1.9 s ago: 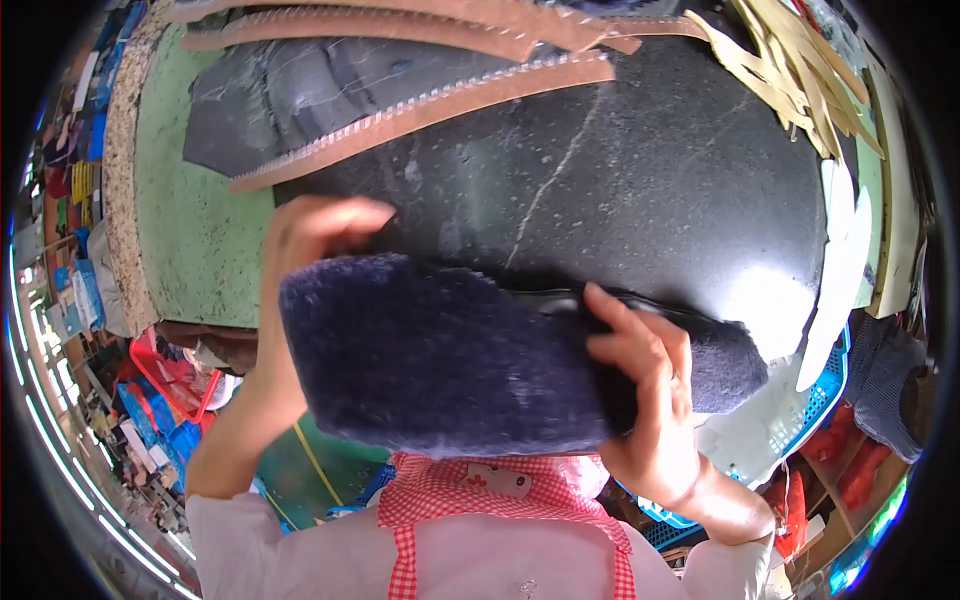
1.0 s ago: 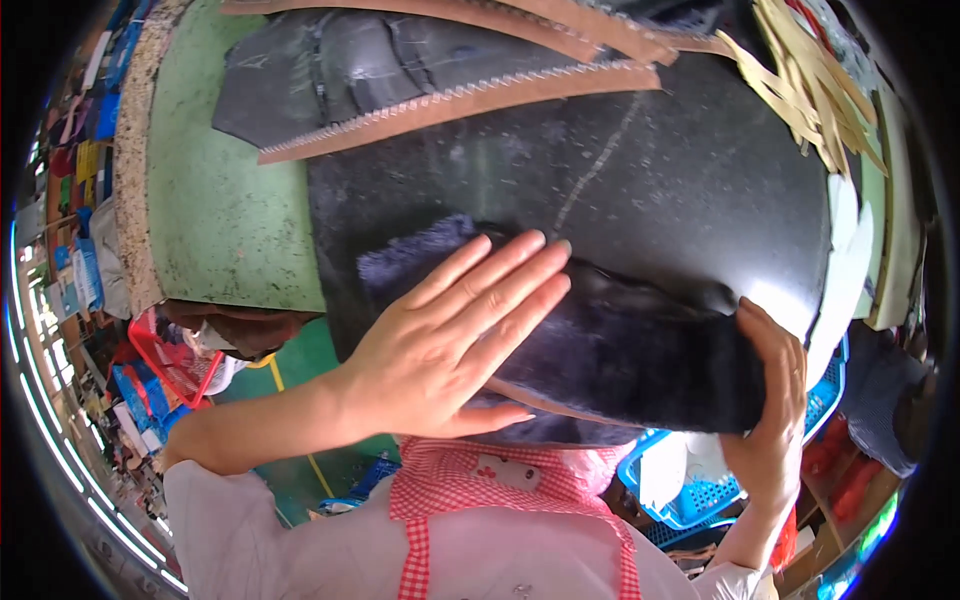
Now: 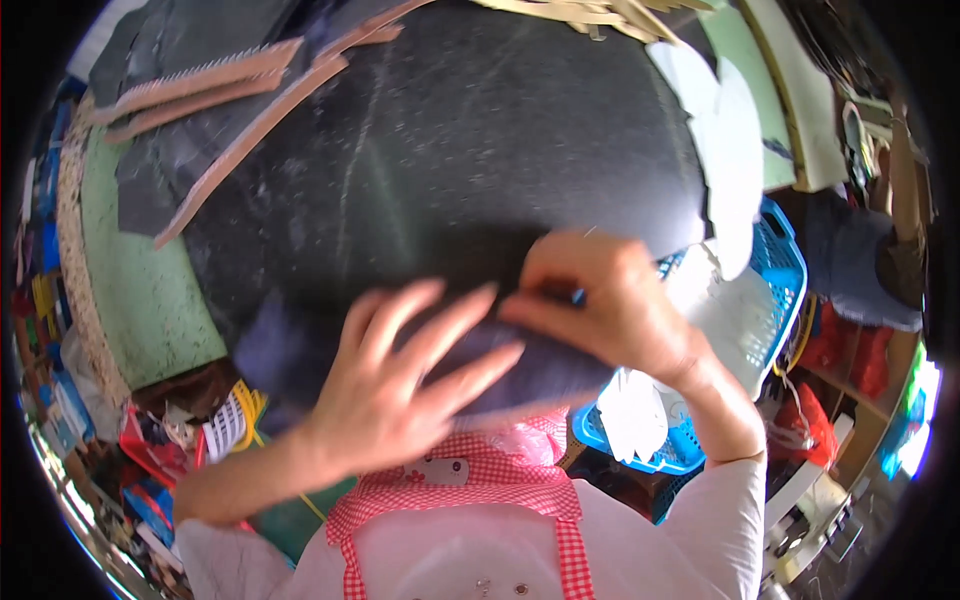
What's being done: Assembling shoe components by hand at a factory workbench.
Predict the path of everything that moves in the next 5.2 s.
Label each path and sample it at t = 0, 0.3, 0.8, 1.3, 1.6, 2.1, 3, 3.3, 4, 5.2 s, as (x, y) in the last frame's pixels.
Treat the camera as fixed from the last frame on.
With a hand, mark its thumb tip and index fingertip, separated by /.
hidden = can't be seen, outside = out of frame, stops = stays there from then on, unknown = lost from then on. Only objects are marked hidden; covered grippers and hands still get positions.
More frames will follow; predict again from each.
fur-lined dark shoe upper: (442, 360) (415, 424) (416, 432) stops
fur-lined dark shoe upper: (187, 45) (187, 45) (187, 45) (187, 45) (187, 45) hidden (379, 171) (408, 196) (409, 381) (364, 351)
white notched heel stiffener: hidden (730, 149) (714, 197) (667, 105) outside outside (432, 208) (436, 176) (412, 412) (384, 383)
left hand: (450, 411)/(504, 357) (459, 477)/(489, 430) (677, 232)/(696, 181) (631, 178)/(596, 160) outside unknown
right hand: (525, 312)/(537, 297) (702, 229)/(732, 171) (796, 184)/(775, 183) (745, 140)/(685, 93) outside outside (433, 270)/(451, 171) (435, 234)/(468, 155) (482, 317)/(517, 263) (368, 337)/(327, 275)

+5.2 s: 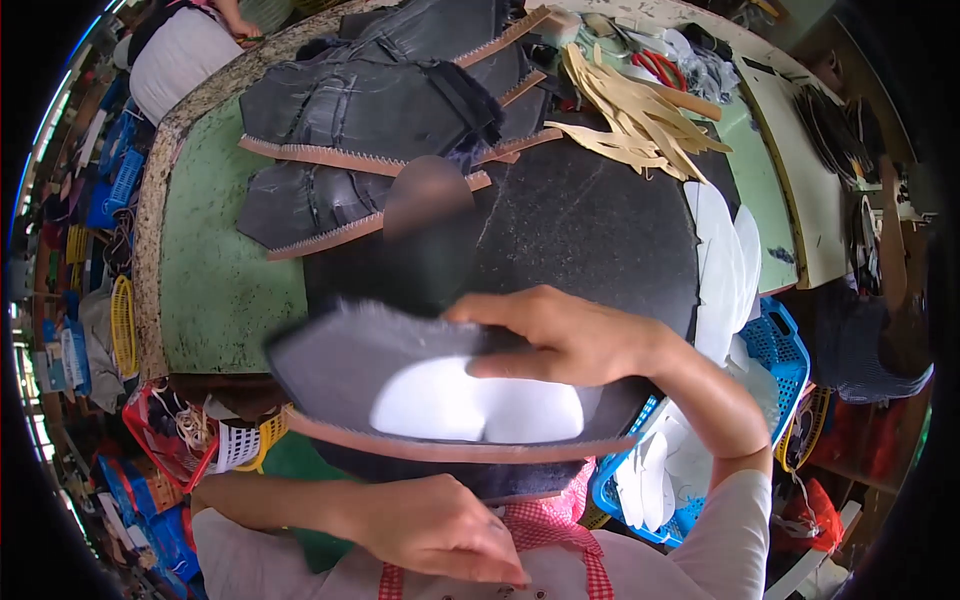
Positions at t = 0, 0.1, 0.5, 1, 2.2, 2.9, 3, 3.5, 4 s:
fur-lined dark shoe upper: (458, 382) (485, 367) (499, 363) (499, 363) (499, 363) (473, 368) (477, 365) (493, 362) (497, 373)
white notched heel stiffener: (477, 402) (510, 379) (501, 373) stops
curved beige strip: hidden hidden hidden hidden (694, 130) (478, 324) (486, 324) (509, 329) (509, 336)
left hand: (505, 540)/(518, 545) (507, 464)/(516, 464) (567, 186)/(587, 163) (593, 165)/(613, 132) (565, 225)/(588, 206) (441, 401)/(464, 378) (441, 399)/(466, 366) (447, 384)/(476, 331) (496, 403)/(530, 368)
right hand: (483, 361)/(458, 316) (498, 350)/(475, 308) (606, 147)/(603, 134) (646, 132)/(655, 121) (712, 120)/(697, 139) (487, 325)/(488, 314) (489, 324)/(490, 313) (555, 332)/(565, 316) (609, 330)/(613, 321)

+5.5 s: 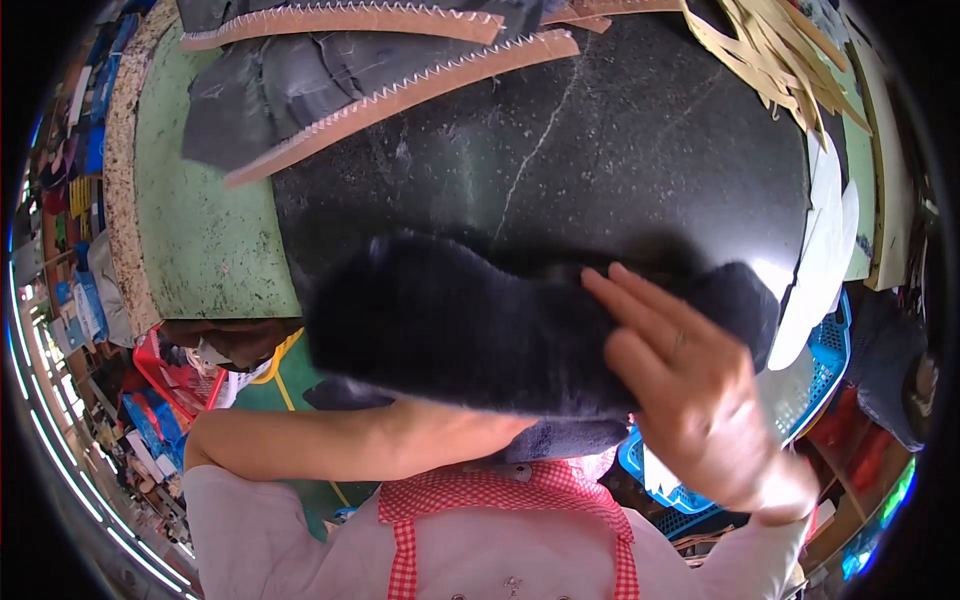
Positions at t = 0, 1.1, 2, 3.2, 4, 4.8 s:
fur-lined dark shoe upper: (533, 337) (505, 329) (556, 314) (496, 417) stops
white notched heel stiffener: hidden hidden hidden (811, 280) (827, 282) outside
left hand: (527, 398)/(560, 362) (420, 247)/(458, 238) (645, 317)/(659, 278) (729, 406)/(767, 387) outside unknown
right hand: (633, 368)/(633, 353) (584, 383)/(592, 375) (697, 310)/(704, 293) (803, 315)/(806, 304) (855, 278)/(824, 249) outside

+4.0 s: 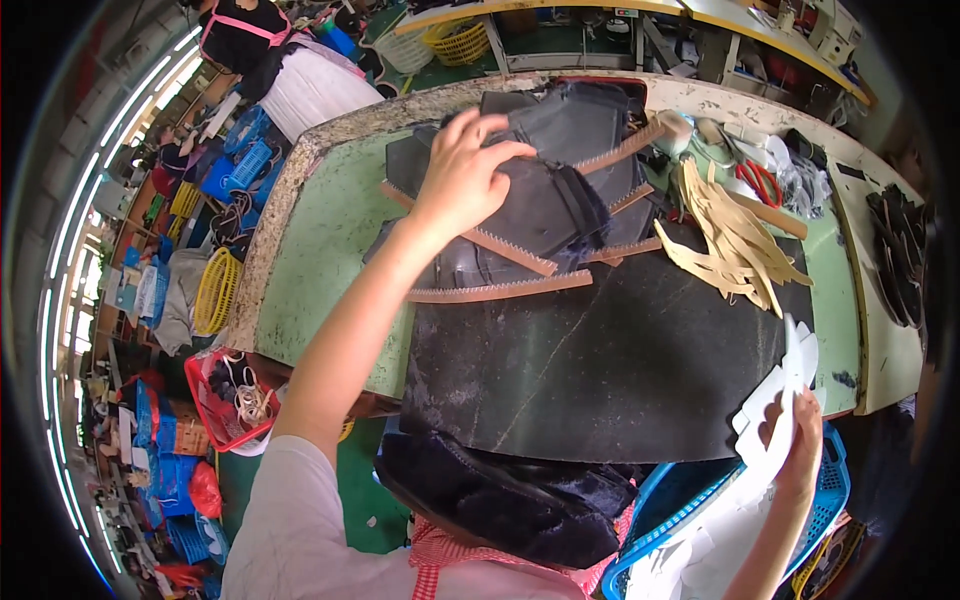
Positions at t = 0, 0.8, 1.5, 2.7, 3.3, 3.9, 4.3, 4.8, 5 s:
fur-lined dark shoe upper: (502, 202) (320, 189) (566, 369) (546, 471) (550, 483) (549, 428) (593, 364) (542, 273) (520, 424)
white notched heel stiffener: (783, 405) (600, 183) (717, 385) (556, 494) (561, 491) (583, 390) (550, 346) (496, 276) (527, 442)
left hand: (494, 172)/(526, 148) (332, 135)/(338, 147) (544, 372)/(547, 363) (494, 476)/(521, 461) (539, 480)/(549, 460) (574, 370)/(568, 353) (548, 352)/(575, 326) (486, 333)/(492, 288) (528, 520)/(560, 496)
right hand: (805, 391)/(782, 381) (610, 163)/(590, 165) (726, 367)/(718, 341) (632, 448)/(669, 424) (584, 471)/(586, 450) (603, 383)/(621, 377) (634, 396)/(643, 377) (613, 384)/(675, 316) (554, 402)/(543, 356)

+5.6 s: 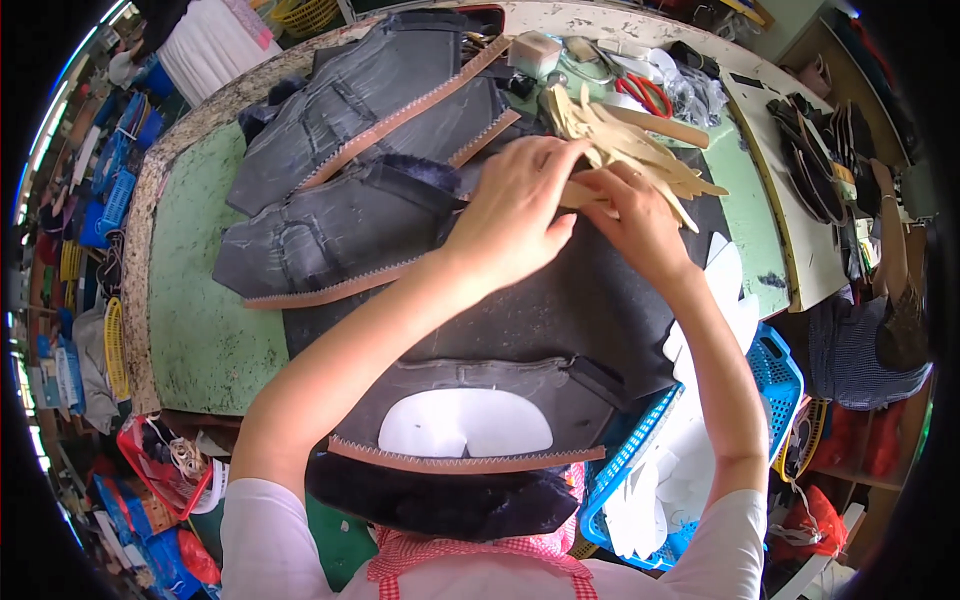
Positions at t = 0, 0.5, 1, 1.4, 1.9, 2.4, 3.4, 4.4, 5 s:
fur-lined dark shoe upper: (468, 412) (468, 412) (468, 412) (468, 412) (468, 412) (468, 412) (449, 418) (470, 419) (501, 324)
white notched heel stiffener: (465, 423) (465, 423) (465, 423) (465, 423) (465, 423) (465, 423) (465, 423) (465, 423) (482, 340)
curved beige strip: hidden hidden hidden hidden (659, 191) (786, 200) (439, 373) (476, 377) (480, 277)
left hand: (570, 210)/(585, 146) (585, 215)/(591, 185) (587, 240)/(620, 204) (587, 240)/(622, 200) (587, 238)/(619, 200) (587, 237)/(607, 203) (411, 454)/(434, 426) (473, 458)/(503, 408) (440, 397)/(445, 375)
right hand: (594, 207)/(585, 175) (633, 181)/(638, 165) (627, 169)/(630, 169) (613, 156)/(625, 152) (617, 147)/(630, 144) (813, 162)/(798, 156) (429, 371)/(434, 360) (578, 371)/(585, 365) (518, 412)/(505, 382)

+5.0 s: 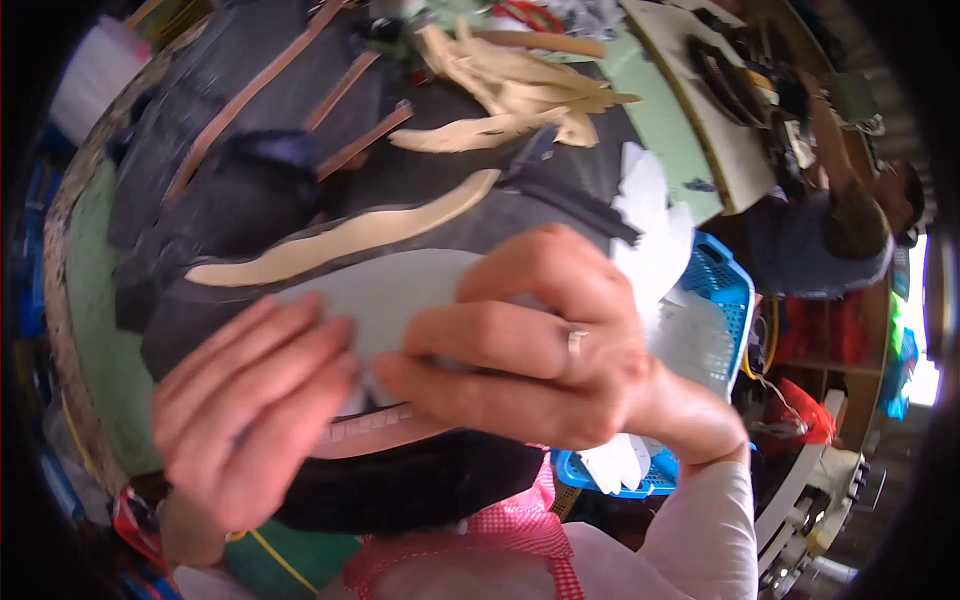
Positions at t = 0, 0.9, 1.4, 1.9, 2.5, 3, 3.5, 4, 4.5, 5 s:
fur-lined dark shoe upper: (390, 285) (405, 426) (380, 413) (409, 405) (439, 393) (427, 426) (416, 486) stops
stack of dark shoe uppers: (240, 135) (240, 135) (240, 135) (240, 135) (240, 135) (240, 135) (240, 135) (166, 27) (115, 95) (166, 159)
left hand: (347, 390)/(341, 364) (386, 464)/(390, 426) (295, 370)/(301, 349) (403, 464)/(385, 354) (482, 425)/(495, 350) (440, 484)/(495, 419) (374, 288)/(398, 184) (163, 51)/outside (194, 36)/outside (207, 20)/outside
right hand: (442, 384)/(408, 356) (466, 416)/(451, 400) (438, 419)/(373, 380) (527, 374)/(495, 318) (550, 331)/(515, 323) (499, 373)/(501, 356) (460, 293)/(457, 284) (416, 101)/(402, 97) (368, 76)/(366, 71) (399, 59)/(398, 52)

